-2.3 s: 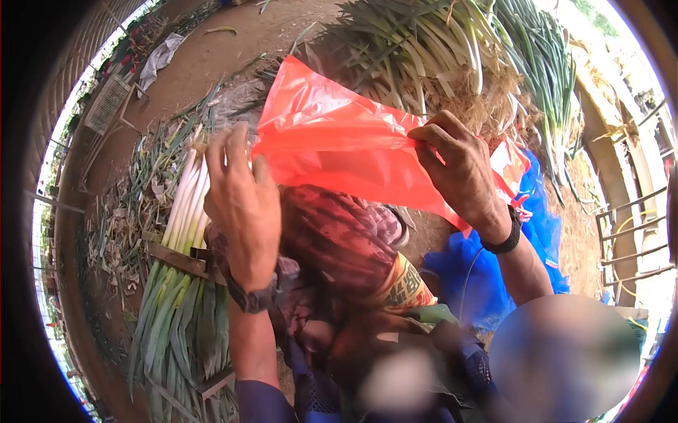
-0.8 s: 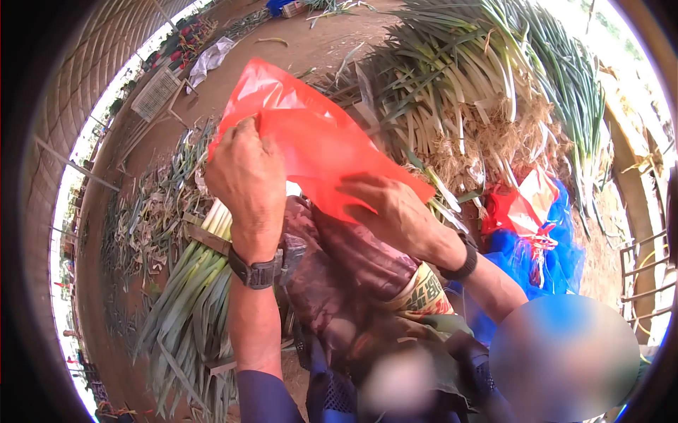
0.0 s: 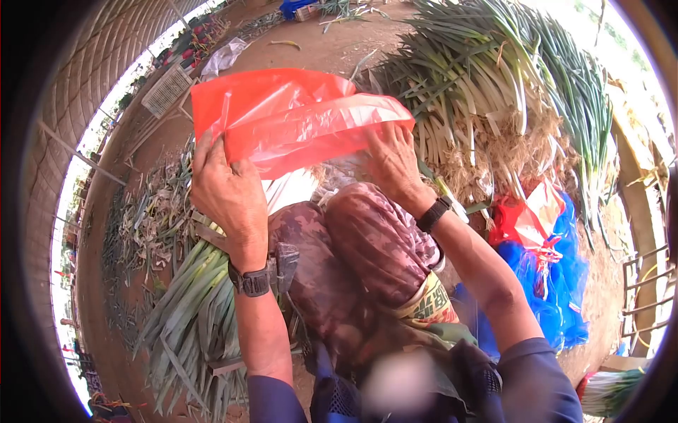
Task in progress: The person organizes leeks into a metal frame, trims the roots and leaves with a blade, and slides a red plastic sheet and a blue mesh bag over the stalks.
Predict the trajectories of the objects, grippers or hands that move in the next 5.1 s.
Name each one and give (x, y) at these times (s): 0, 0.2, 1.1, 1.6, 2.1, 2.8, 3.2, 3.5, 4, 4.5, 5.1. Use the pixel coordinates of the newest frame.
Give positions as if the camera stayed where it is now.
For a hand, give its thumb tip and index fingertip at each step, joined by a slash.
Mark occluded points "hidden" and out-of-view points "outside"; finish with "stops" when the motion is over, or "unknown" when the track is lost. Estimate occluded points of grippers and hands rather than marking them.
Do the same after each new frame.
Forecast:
red plastic bag: (297, 122) (306, 136) (308, 153) (233, 112) (280, 121) (278, 165) (292, 166) (295, 156) (279, 149) (273, 165) (292, 165)
left hand: (227, 153)/(221, 128) (243, 160)/(239, 144) (212, 191)/(203, 169) (170, 175)/(161, 163) (222, 130)/(222, 127) (246, 162)/(248, 169) (254, 159)/(255, 167) (249, 156)/(253, 162) (249, 157)/(249, 160) (231, 176)/(231, 178) (235, 178)/(238, 173)
right hand: (370, 158)/(367, 125) (383, 141)/(392, 113) (402, 106)/(383, 93) (297, 68)/(294, 57) (316, 110)/(313, 108) (305, 176)/(299, 183) (323, 179)/(320, 185) (320, 174)/(323, 178) (293, 156)/(298, 157) (291, 180)/(287, 174) (330, 154)/(327, 143)

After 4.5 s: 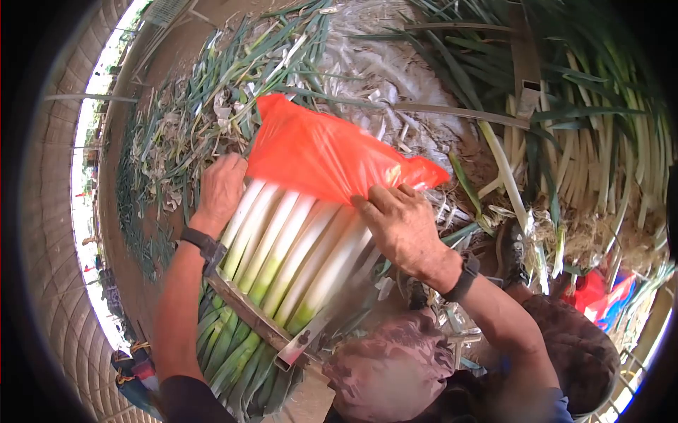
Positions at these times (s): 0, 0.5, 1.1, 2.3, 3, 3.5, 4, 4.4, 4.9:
red plastic bag: (328, 153) (363, 152) stops
blue mesh bag with red drawstring: hidden hidden hidden (557, 360) (576, 403) hidden hidden (614, 395) (591, 374)
left hand: (241, 161)/(242, 163) (245, 210)/(250, 192) (516, 394)/(540, 361) (497, 364)/(510, 344) (510, 406)/(531, 380) unknown
right hand: (369, 220)/(362, 204) (509, 413)/(523, 382) (576, 421)/(584, 412) (538, 381)/(538, 381) unknown

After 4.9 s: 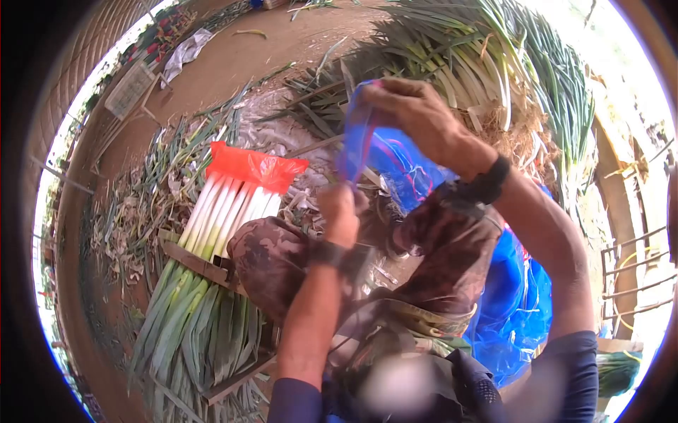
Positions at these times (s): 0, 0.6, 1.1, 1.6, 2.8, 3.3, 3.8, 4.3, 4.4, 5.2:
blue mesh bag with red drawstring: (387, 153) (450, 177) (470, 242) (478, 262) (394, 167) (347, 184) (274, 76) (273, 144) (273, 146) (262, 185)
left hand: (349, 185)/(355, 187) (433, 247)/(431, 252) (402, 219)/(429, 169) (402, 193)/(411, 180) (252, 116)/(257, 102) (267, 147)/(279, 149) (187, 102)/(185, 99) (208, 166)/(211, 172) (206, 166)/(209, 173) (184, 211)/(188, 211)
right hand: (369, 90)/(358, 100) (469, 58)/(455, 53) (535, 191)/(514, 171) (565, 226)/(554, 205) (566, 155)/(542, 171) (390, 146)/(394, 145) (312, 54)/(313, 46) (293, 182)/(296, 186) (285, 172)/(289, 185) (276, 258)/(270, 256)

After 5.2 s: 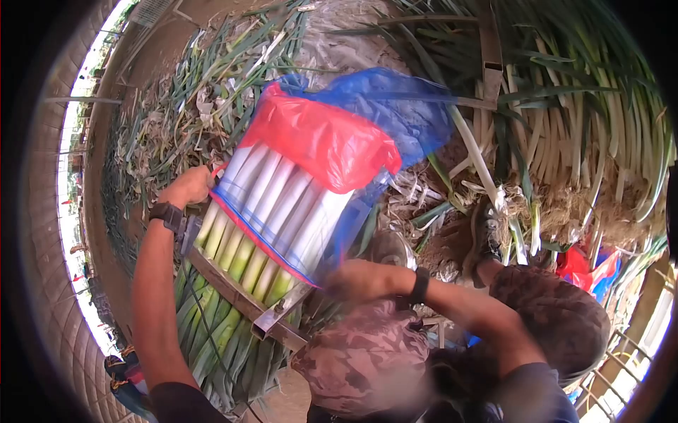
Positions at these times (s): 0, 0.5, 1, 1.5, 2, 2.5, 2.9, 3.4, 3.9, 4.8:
blue mesh bag with red drawstring: (334, 159) (324, 162) (318, 168) (308, 177) (308, 171) (316, 169) (321, 166) (319, 174) (314, 167) (291, 194)
left hand: (205, 182)/(212, 179) (225, 152)/(229, 145) (235, 154)/(238, 159) (209, 192)/(215, 188) (196, 167)/(206, 149) (228, 136)/(241, 120) (246, 137)/(244, 134) (199, 216)/(196, 222) (243, 140)/(245, 145) (204, 187)/(203, 188)
right hand: (340, 290)/(331, 282) (356, 206)/(348, 202) (334, 206)/(330, 201) (327, 233)/(321, 231) (363, 202)/(357, 192) (371, 192)/(368, 190) (370, 180)/(369, 185) (347, 268)/(345, 266) (346, 204)/(340, 205) (335, 236)/(333, 232)

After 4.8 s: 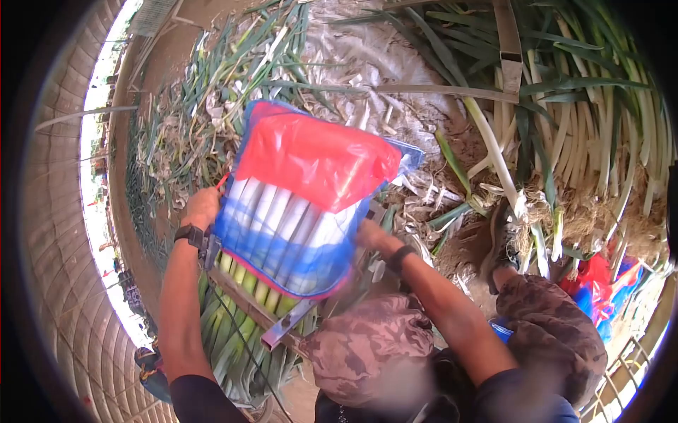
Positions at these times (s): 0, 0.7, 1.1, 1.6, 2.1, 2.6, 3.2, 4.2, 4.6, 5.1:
blue mesh bag with red drawstring: (302, 201) (299, 204) (252, 271) (238, 288) (233, 302) (237, 290) (254, 306) (325, 259) stops
blue mesh bag with yellow drawstring: hidden hidden hidden hidden hidden hidden hidden (516, 397) (516, 394) outside
left hand: (216, 201)/(216, 200) (242, 258)/(244, 258) (258, 332)/(258, 325) (304, 342)/(307, 335) (305, 359)/(303, 354) (306, 348)/(305, 343) (300, 354)/(304, 345) (308, 306)/(316, 281) (301, 303)/(312, 285) (304, 337)/(312, 325)
right hand: (348, 240)/(347, 235) (344, 279)/(348, 272) (339, 333)/(332, 310) outside outside/(574, 401) (539, 392)/(571, 370) outside/(529, 399) (506, 377)/(514, 376) (521, 395)/(523, 396) unknown

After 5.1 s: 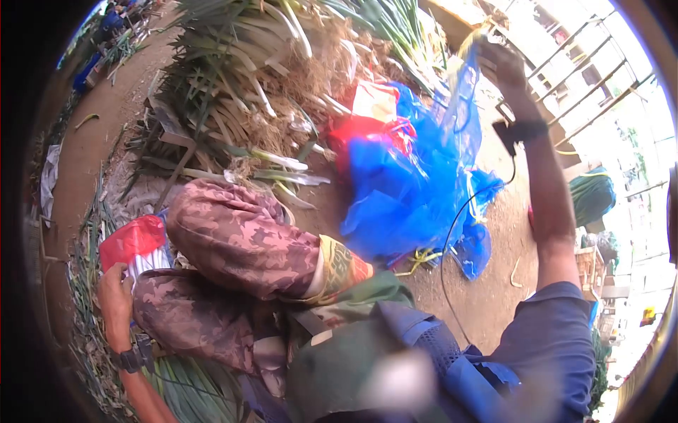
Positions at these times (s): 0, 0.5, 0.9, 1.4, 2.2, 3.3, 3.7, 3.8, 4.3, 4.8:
blue mesh bag with yellow drawstring: (450, 137) (324, 83) (296, 124) (175, 154) (254, 254) (157, 150) (135, 189) (122, 193) (110, 216) (110, 193)
left hand: (124, 279)/(121, 265) (185, 178)/(174, 151) (242, 135)/(235, 96) (51, 235)/(44, 189) (247, 278)/(244, 269) (84, 176)/(86, 178) (79, 209)/(77, 203) (75, 212)/(76, 208) (60, 253)/(57, 242) (62, 256)/(58, 241)
right hand: (488, 46)/(476, 40) (287, 8)/(279, 6) (250, 117)/(237, 112) (267, 101)/(262, 89) (287, 237)/(274, 207) (140, 24)/(137, 35) (104, 59)/(99, 82) (98, 80)/(97, 104) (124, 87)/(126, 107) (125, 73)/(123, 96)

